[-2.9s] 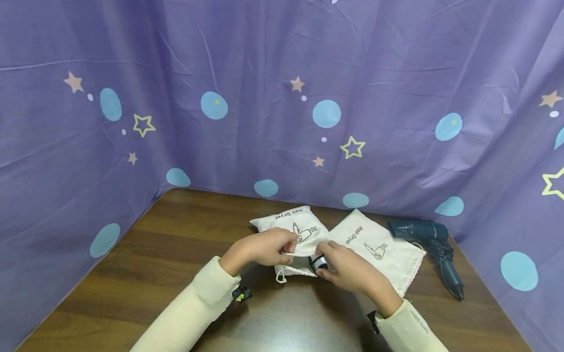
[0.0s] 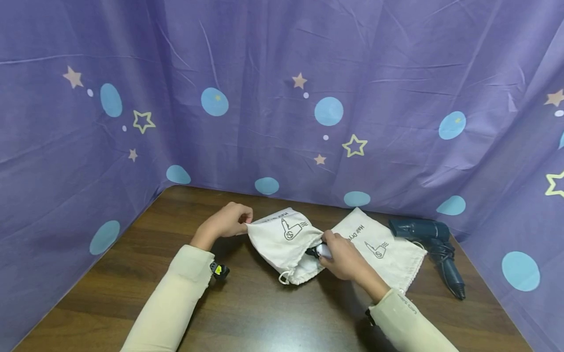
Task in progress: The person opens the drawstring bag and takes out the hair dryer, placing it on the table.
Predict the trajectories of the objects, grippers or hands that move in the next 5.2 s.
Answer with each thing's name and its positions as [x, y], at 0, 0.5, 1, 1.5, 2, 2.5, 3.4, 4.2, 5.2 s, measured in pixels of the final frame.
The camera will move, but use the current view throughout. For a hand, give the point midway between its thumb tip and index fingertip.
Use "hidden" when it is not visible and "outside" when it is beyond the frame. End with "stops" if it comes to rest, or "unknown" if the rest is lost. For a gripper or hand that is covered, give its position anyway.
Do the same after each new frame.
white drawstring bag: [287, 242] [284, 244] [285, 244] [284, 244] [284, 240] [284, 240] [285, 247] [282, 248] [275, 253]
left hand: [239, 226] [234, 222] [235, 228] [234, 231] [229, 226] [243, 218] [280, 220] [272, 220] [274, 221]
right hand: [315, 250] [322, 254] [323, 254] [321, 251] [334, 251] [334, 249] [329, 247] [328, 246] [335, 250]

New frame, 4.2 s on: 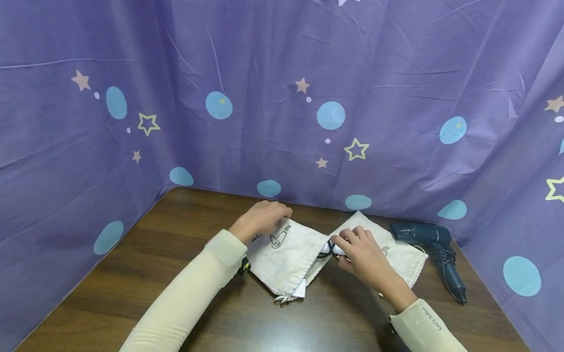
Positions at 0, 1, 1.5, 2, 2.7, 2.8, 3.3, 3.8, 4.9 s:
white drawstring bag: [284, 250] [276, 255] [275, 255] [272, 250] [272, 247] [271, 247] stops
white hair dryer with black cord: [326, 250] [318, 253] [318, 252] [319, 251] [315, 253] [315, 253] [314, 258] [310, 262] [320, 223]
left hand: [274, 222] [276, 223] [273, 242] [265, 286] [251, 277] [250, 275] [243, 267] [246, 257] [240, 261]
right hand: [329, 248] [336, 252] [339, 250] [339, 251] [339, 251] [339, 252] [346, 256] [346, 258] [355, 233]

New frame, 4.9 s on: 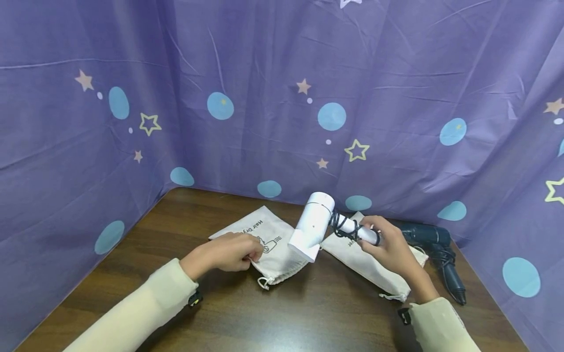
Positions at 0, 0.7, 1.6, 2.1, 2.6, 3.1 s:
white hair dryer with black cord: [321, 223] [307, 206] [300, 208] stops
left hand: [241, 261] [242, 259] [235, 264] [230, 266] stops
right hand: [356, 234] [332, 224] [313, 222] stops

